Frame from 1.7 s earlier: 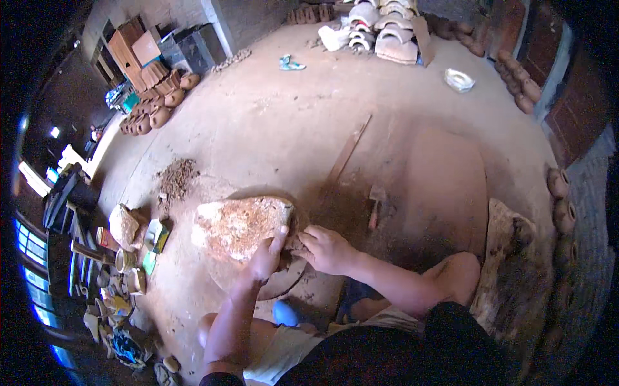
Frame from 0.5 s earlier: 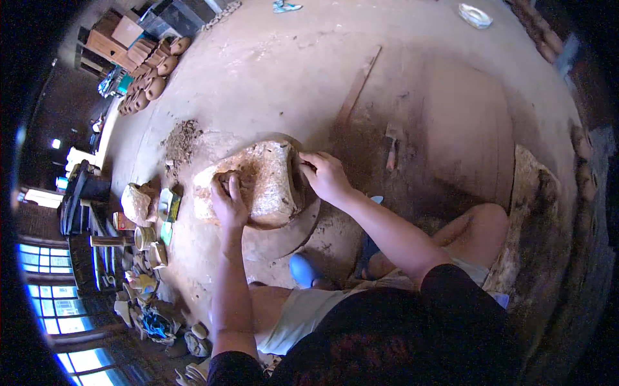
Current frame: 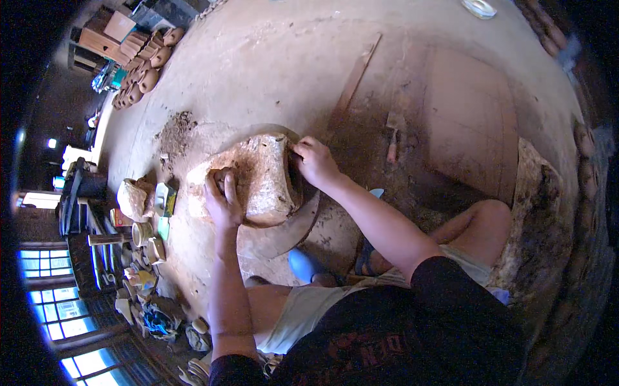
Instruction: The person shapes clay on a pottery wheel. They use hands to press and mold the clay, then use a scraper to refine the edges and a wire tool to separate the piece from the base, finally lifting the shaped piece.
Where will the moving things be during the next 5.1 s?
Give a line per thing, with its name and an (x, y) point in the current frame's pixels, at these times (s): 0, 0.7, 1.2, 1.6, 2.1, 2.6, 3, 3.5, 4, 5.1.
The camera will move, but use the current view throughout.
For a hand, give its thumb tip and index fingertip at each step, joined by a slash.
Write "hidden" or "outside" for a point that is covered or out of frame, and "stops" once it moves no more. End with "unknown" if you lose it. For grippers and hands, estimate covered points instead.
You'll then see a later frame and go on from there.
right hand: (298, 159)/(292, 147) (301, 166)/(301, 156) (306, 210)/(312, 211) (299, 178)/(309, 179) (309, 204)/(312, 195) (312, 220)/(298, 203) (306, 177)/(304, 183) (301, 170)/(306, 168) (294, 178)/(303, 179) (311, 202)/(309, 192)

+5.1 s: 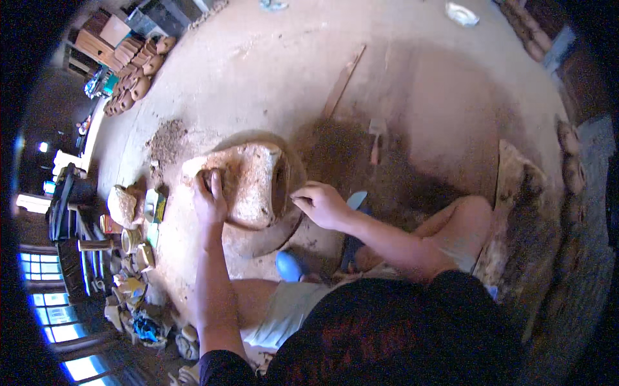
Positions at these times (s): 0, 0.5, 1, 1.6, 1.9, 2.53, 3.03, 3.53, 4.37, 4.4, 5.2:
lump of brown clay: (210, 179) (262, 171) (271, 186) (282, 206) (269, 222) (276, 228) (315, 218) (308, 208) (223, 216) (220, 217) (177, 215)
left hand: (215, 174)/(210, 171) (245, 163)/(255, 131) (257, 168)/(300, 135) (224, 159)/(279, 144) (242, 206)/(233, 138) (209, 269)/(227, 157) (272, 219)/(273, 160) (270, 247)/(256, 165) (211, 225)/(172, 195) (199, 219)/(164, 196) (203, 209)/(197, 212)
right hand: (295, 203)/(293, 194) (353, 161)/(358, 183) (280, 250)/(274, 146) (284, 226)/(276, 177) (292, 255)/(241, 149) (289, 205)/(273, 147) (345, 174)/(301, 144) (318, 169)/(275, 167) (205, 171)/(177, 197) (203, 180)/(186, 201) (164, 186)/(173, 181)

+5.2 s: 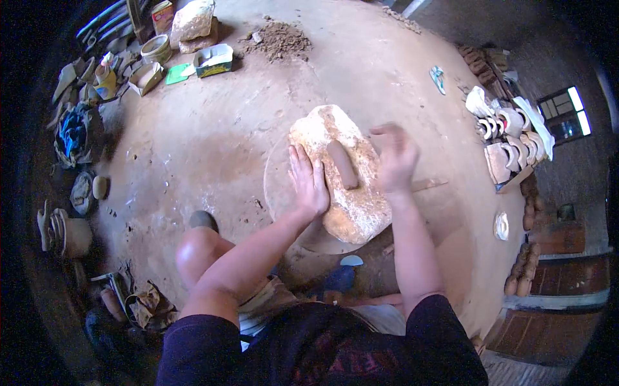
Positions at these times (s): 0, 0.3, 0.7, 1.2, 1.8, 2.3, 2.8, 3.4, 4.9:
lump of brown clay: (342, 164) (342, 164) (342, 164) (342, 164) (342, 164) (342, 164) (341, 165) (341, 166) (370, 155)
right hand: (374, 136)/(367, 136) (393, 121)/(357, 144) (387, 110)/(351, 127) (379, 96)/(346, 119) (398, 127)/(357, 144) (397, 106)/(360, 124) (371, 123)/(338, 147) (334, 142)/(335, 133) (357, 117)/(373, 98)

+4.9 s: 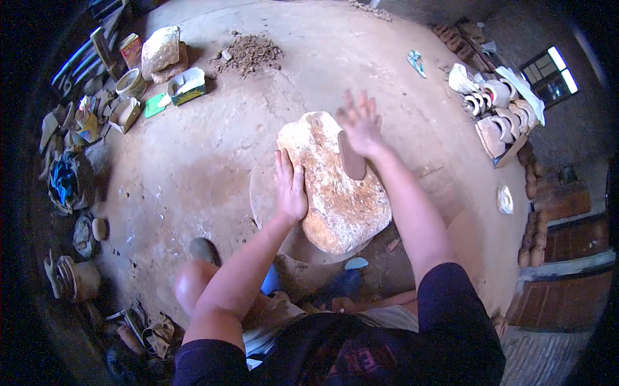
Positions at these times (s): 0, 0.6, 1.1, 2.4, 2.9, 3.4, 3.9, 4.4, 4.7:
white and brown plaster mold: (332, 183) (331, 183) (332, 183) (352, 191) (356, 190) (355, 189) (354, 188) (353, 187) (358, 193)
lump of brown clay: (352, 156) (350, 154) (362, 153) (383, 220) (379, 205) (370, 204) (394, 221) (428, 234) (428, 234)
left hand: (300, 171)/(284, 152) (297, 170)/(281, 152) (297, 168)/(279, 152) (373, 195)/(374, 164) (374, 194)/(377, 164) unknown
right hand: (330, 120)/(346, 97) (330, 128)/(333, 121) (363, 144)/(357, 128) (393, 226)/(397, 209) (377, 214)/(394, 203) (403, 183)/(407, 176) (408, 184)/(412, 177) (410, 206)/(409, 195) (412, 214)/(406, 197)

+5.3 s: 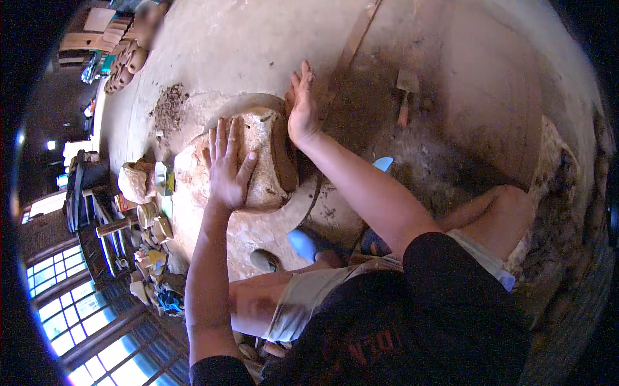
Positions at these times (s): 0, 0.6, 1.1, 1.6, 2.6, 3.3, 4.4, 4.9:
white and brown plaster mold: (241, 162) (242, 163) (241, 163) (240, 164) (230, 174) (227, 176) (210, 185) (210, 196)
lump of brown clay: (282, 152) (282, 152) (282, 152) (282, 152) (280, 159) (279, 173) (279, 173) hidden
light blue plastic scraper: (383, 164) (383, 164) (383, 164) (383, 164) (383, 164) (383, 164) (381, 176) (244, 135)
right hand: (319, 73)/(313, 56) (270, 102)/(279, 93) (298, 187)/(303, 179) (301, 162)/(299, 154) (287, 171)/(277, 157) (376, 161)/(374, 156) (386, 168)/(385, 161) (267, 139)/(271, 135)

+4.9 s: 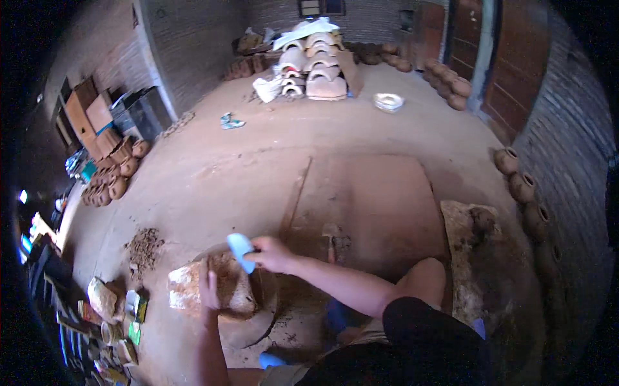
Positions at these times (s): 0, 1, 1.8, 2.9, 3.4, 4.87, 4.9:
light blue plastic scraper: (242, 252) (231, 274) (231, 274) (231, 274) (235, 275) (338, 290) (337, 288)
left hand: (222, 270)/(218, 256) (309, 250)/(314, 238) (290, 255)/(312, 245) (276, 243)/(297, 234) (227, 273)/(216, 266) (329, 265)/(326, 276) (326, 262)/(324, 274)
right hand: (250, 261)/(251, 260) (319, 236)/(304, 235) (311, 239)/(303, 242) (298, 278)/(298, 243) (317, 302)/(314, 288) (345, 292)/(342, 287) (345, 290)/(342, 286)

